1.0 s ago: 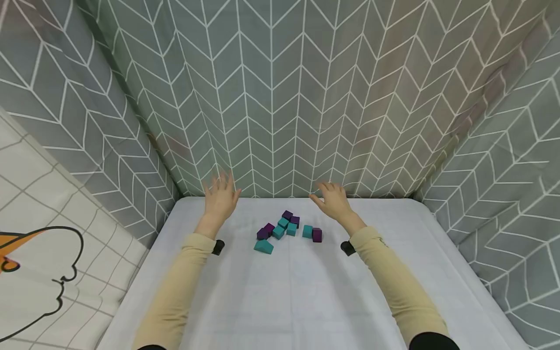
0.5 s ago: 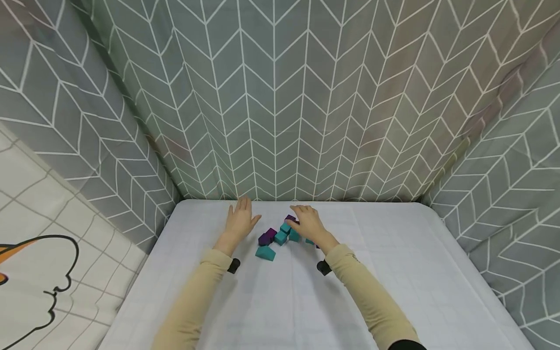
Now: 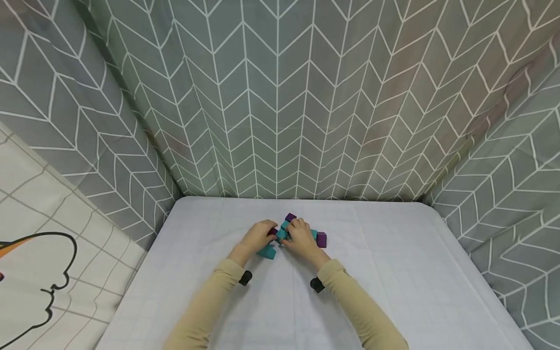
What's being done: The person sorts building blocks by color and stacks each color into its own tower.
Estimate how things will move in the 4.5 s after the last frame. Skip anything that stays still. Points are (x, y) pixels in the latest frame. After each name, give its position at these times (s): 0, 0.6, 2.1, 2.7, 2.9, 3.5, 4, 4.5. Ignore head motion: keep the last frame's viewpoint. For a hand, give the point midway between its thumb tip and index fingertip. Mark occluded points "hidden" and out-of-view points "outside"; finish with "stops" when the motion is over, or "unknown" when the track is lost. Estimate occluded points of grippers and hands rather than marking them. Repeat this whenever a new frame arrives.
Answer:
teal cube: (281, 235) (281, 235) (251, 251) (246, 279) stops
left hand: (274, 233) (279, 237) (248, 255) (243, 282) stops
right hand: (282, 238) (280, 238) (249, 256) (243, 284) (243, 285) (243, 285) (243, 286) (240, 275)

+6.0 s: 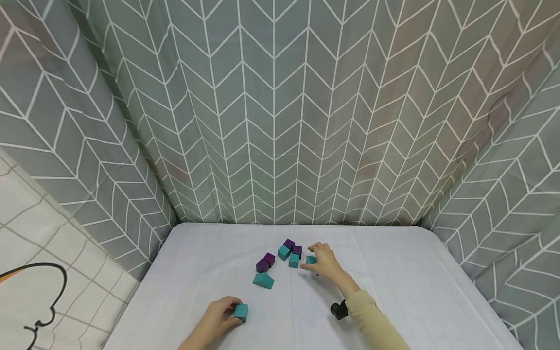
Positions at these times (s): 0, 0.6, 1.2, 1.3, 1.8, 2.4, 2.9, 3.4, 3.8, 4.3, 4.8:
teal cube: (311, 261) (310, 265) (311, 260) (311, 257) (302, 237) (269, 265) (259, 298) (252, 313) stops
right hand: (303, 260) (307, 269) (307, 265) (307, 262) (297, 242) (264, 270) (253, 304) (246, 320) stops

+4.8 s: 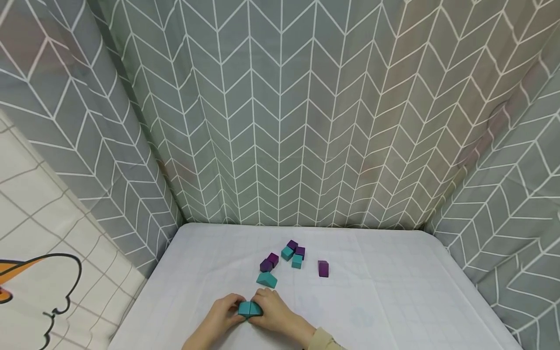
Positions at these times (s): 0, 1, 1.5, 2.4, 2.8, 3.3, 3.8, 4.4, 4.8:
teal cube: (297, 262) (297, 262) (297, 262) (297, 262) (296, 261) (297, 265) (296, 264) (297, 246) (289, 237)
right hand: (246, 318) (247, 251) (271, 228) (289, 257) (293, 265) (292, 268) (293, 268) (294, 252) (285, 243)

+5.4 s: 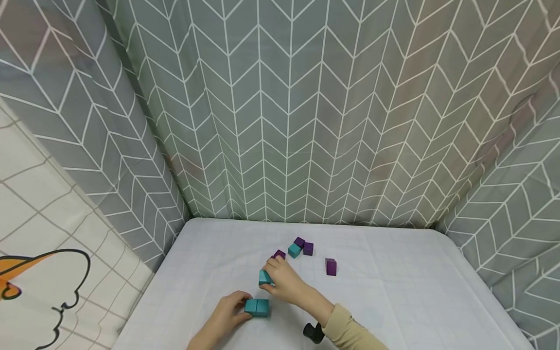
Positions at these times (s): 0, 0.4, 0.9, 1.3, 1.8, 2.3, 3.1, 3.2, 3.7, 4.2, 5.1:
teal cube: (264, 278) (253, 298) stops
right hand: (259, 283) (248, 306) (246, 310) (248, 312) (248, 313) (248, 313) (247, 311) (246, 310) (247, 275) (267, 248) (290, 251)

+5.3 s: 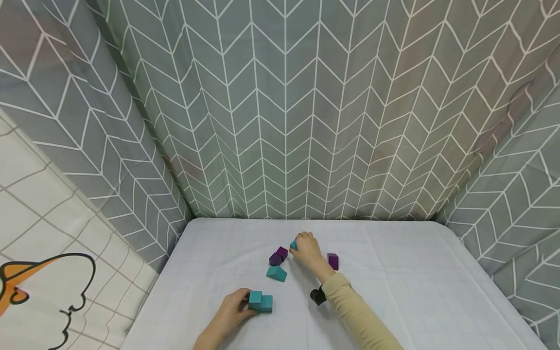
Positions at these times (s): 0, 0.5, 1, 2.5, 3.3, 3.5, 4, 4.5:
teal cube: (294, 245) (293, 247) (294, 247) (293, 248) (294, 235) (289, 233) (276, 250) (268, 285)
right hand: (292, 249) (291, 251) (295, 252) (295, 255) (295, 241) (290, 238) (276, 255) (267, 288)

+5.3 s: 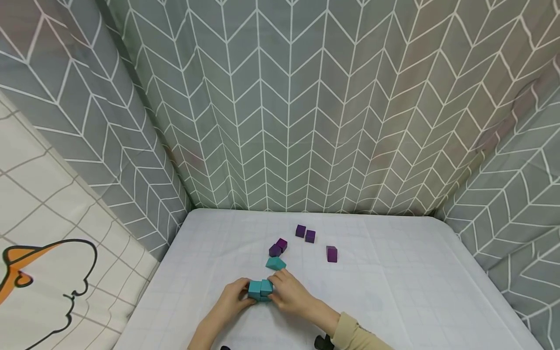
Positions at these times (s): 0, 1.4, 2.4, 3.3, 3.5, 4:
right hand: (266, 291) (265, 292) (265, 251) (272, 260) (272, 261) (274, 266)

